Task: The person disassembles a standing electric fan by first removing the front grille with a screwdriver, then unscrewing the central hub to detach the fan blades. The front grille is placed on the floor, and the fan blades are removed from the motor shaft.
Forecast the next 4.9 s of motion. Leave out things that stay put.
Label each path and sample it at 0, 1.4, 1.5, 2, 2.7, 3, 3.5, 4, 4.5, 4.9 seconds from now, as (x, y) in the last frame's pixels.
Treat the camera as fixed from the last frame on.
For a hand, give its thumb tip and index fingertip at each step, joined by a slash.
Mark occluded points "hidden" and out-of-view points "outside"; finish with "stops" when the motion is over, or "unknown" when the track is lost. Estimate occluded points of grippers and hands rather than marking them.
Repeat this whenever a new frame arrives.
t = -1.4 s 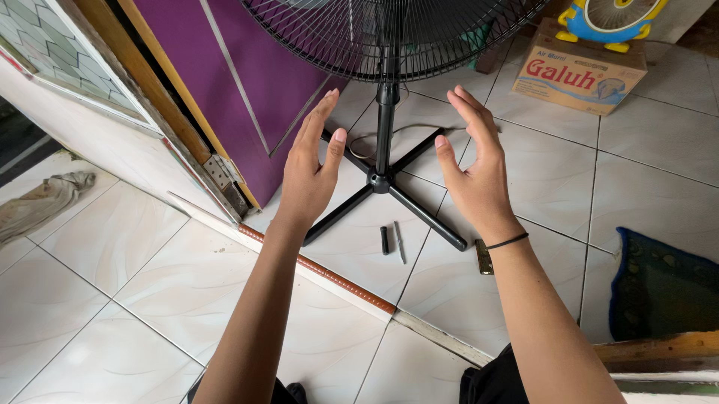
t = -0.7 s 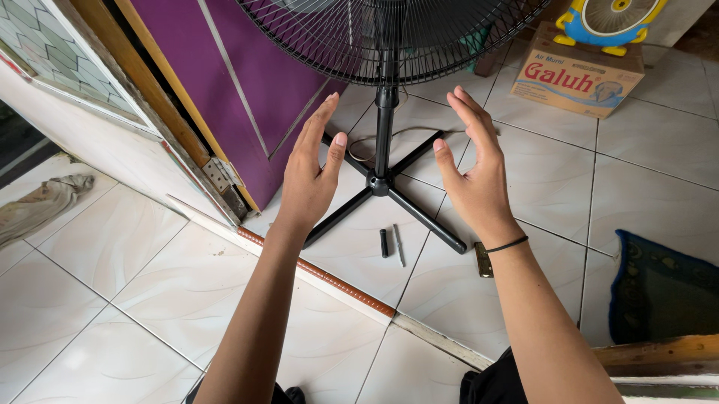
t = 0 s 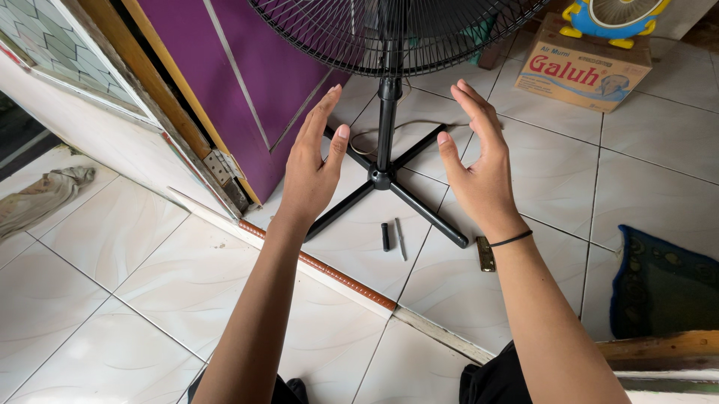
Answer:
black screwdriver handle: (385, 237) (385, 237) (385, 237) (385, 237) (385, 237) (347, 164) (339, 167) (336, 117) (318, 119) (320, 127)
silver screwdriver shaft: (400, 239) (400, 239) (400, 239) (400, 239) (400, 239) (356, 165) (352, 168) (349, 107) (368, 105) (359, 111)
left hand: (347, 127)/(338, 92) (358, 127)/(349, 90) (362, 127)/(353, 92) (368, 147)/(363, 138) (359, 212)/(348, 213) (367, 227)/(347, 215) (353, 230)/(344, 224) (361, 194)/(357, 177) (357, 166)/(358, 160) (360, 167)/(359, 161)
right hand: (439, 136)/(453, 88) (440, 137)/(451, 93) (438, 134)/(447, 93) (407, 148)/(406, 130) (372, 215)/(377, 214) (364, 223)/(371, 223) (365, 228)/(374, 231) (379, 175)/(389, 179) (393, 120)/(394, 123) (381, 126)/(382, 131)

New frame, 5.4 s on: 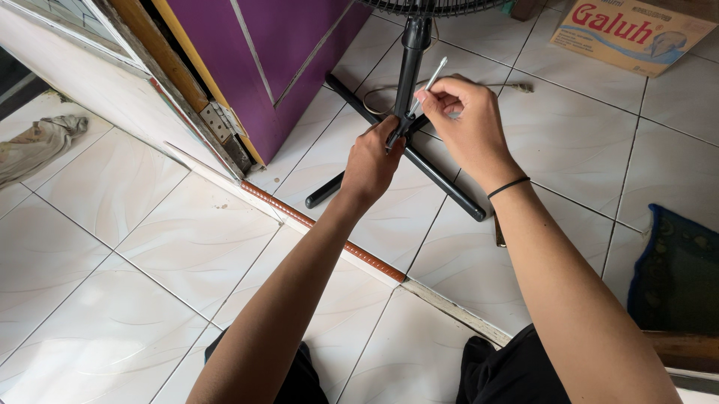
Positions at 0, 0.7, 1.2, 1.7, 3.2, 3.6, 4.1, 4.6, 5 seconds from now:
black screwdriver handle: (397, 134) (412, 114) (407, 110) (420, 93) (438, 107) (440, 137) (444, 149) (444, 132) (460, 133)
silver screwdriver shaft: (426, 89) (431, 67) (423, 69) (448, 59) (452, 74) (445, 99) (441, 94) (444, 69) (413, 100)
black standing fan: (417, 34) (417, 34) (417, 34) (417, 34) (410, 53) (410, 63) (410, 63) (410, 63) (385, 60)
left hand: (402, 141)/(399, 134) (415, 128)/(411, 122) (412, 125)/(411, 120) (411, 126)/(405, 85) (419, 37)/(405, 16) (390, 59)/(357, 13) (351, 46)/(317, 29) (336, 37)/(308, 34) (333, 26)/(333, 23)
right hand: (417, 94)/(418, 99) (425, 73)/(428, 81) (416, 79)/(423, 86) (426, 84)/(424, 72) (438, 101)/(428, 89) (438, 124)/(426, 112) (435, 126)/(426, 117) (439, 102)/(429, 95) (434, 119)/(420, 113)

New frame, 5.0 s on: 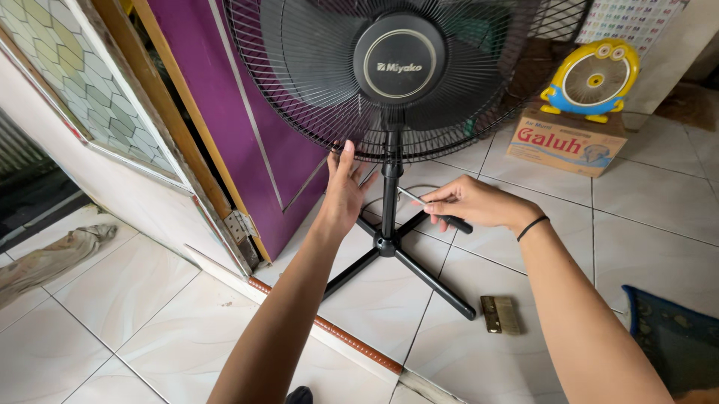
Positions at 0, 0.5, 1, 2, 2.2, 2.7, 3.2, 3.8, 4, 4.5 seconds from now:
black screwdriver handle: (453, 221) (448, 188) (436, 193) (436, 185) (430, 174) (431, 172) (436, 166) (436, 164) (434, 165) (428, 167)
silver screwdriver shaft: (412, 196) (416, 174) (410, 184) (407, 177) (402, 172) (403, 170) (409, 165) (410, 164) (408, 165) (403, 167)
black standing fan: (392, 168) (385, 168) (383, 168) (377, 175) stops
left hand: (349, 145)/(344, 141) (341, 151)/(340, 136) (311, 310)/(308, 293) (350, 235)/(330, 205) (347, 160)/(333, 144) (339, 154)/(334, 136) (346, 147)/(332, 131) (345, 147)/(336, 131) (344, 148)/(337, 132) (336, 150)/(335, 136)
right hand: (429, 210)/(417, 206) (433, 181)/(424, 184) (425, 191)/(422, 195) (428, 190)/(417, 181) (417, 179)/(408, 170) (420, 177)/(413, 169) (425, 166)/(419, 163) (427, 164)/(422, 161) (425, 165)/(421, 164) (418, 167)/(414, 164)

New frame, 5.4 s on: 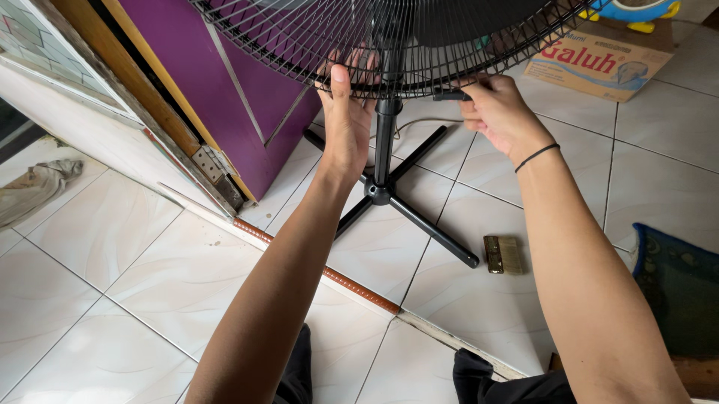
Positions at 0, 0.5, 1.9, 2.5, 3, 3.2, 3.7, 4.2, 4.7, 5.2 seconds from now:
black screwdriver handle: (454, 95) (461, 90) (466, 95) (465, 85) (469, 92) (467, 94) (471, 87) (467, 90) (465, 92) (462, 94)
left hand: (337, 73)/(339, 52) (331, 68)/(363, 41) (348, 75)/(371, 50) (347, 67)/(371, 43) (352, 66)/(376, 48) (350, 68)/(369, 46) (347, 65)/(370, 47) (348, 69)/(363, 48) (347, 70)/(369, 51) (341, 71)/(370, 53)
right hand: (460, 83)/(463, 92) (468, 76)/(476, 88) (470, 79)/(467, 99) (473, 83)/(473, 90) (473, 70)/(473, 94) (471, 78)/(474, 107) (477, 85)/(479, 84) (475, 66)/(469, 97) (466, 80)/(477, 95) (465, 79)/(460, 106)

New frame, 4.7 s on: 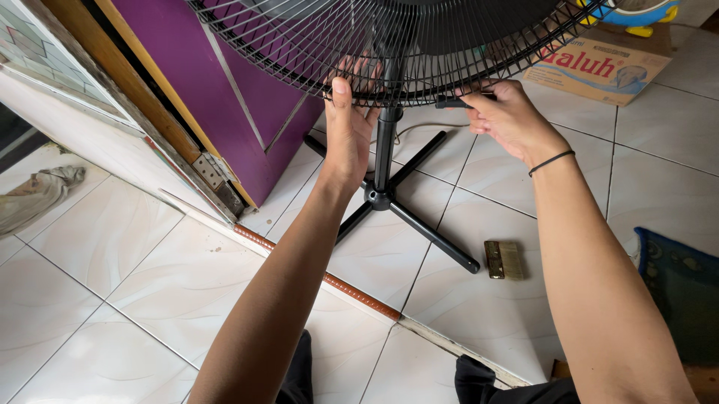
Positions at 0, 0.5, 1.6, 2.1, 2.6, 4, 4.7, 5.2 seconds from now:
left hand: (340, 83)/(362, 64) (334, 85)/(363, 66) (332, 83)/(352, 62) (334, 85)/(351, 65) (335, 83)/(355, 66) (336, 84)/(352, 68) (334, 84)/(353, 67) (329, 87)/(347, 67)
right hand: (458, 90)/(469, 105) (457, 89)/(453, 116) (456, 84)/(447, 115) (451, 92)/(447, 113) (455, 86)/(460, 110) (450, 94)/(459, 112) (455, 95)/(450, 118) (449, 93)/(452, 106)

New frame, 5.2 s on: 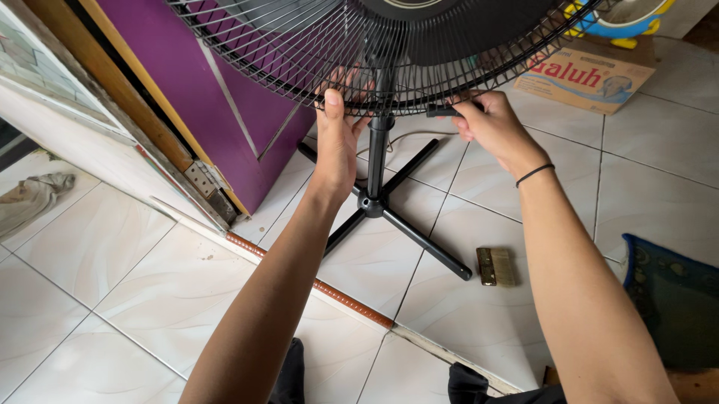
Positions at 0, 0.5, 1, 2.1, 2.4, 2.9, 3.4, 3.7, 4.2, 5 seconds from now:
right hand: (449, 102)/(452, 115) (447, 109)/(443, 113) (445, 105)/(441, 130) (453, 97)/(450, 120) (452, 106)/(459, 114) (453, 96)/(449, 122) (456, 104)/(466, 117) (455, 98)/(450, 123) (454, 104)/(466, 113) (455, 106)/(463, 111)

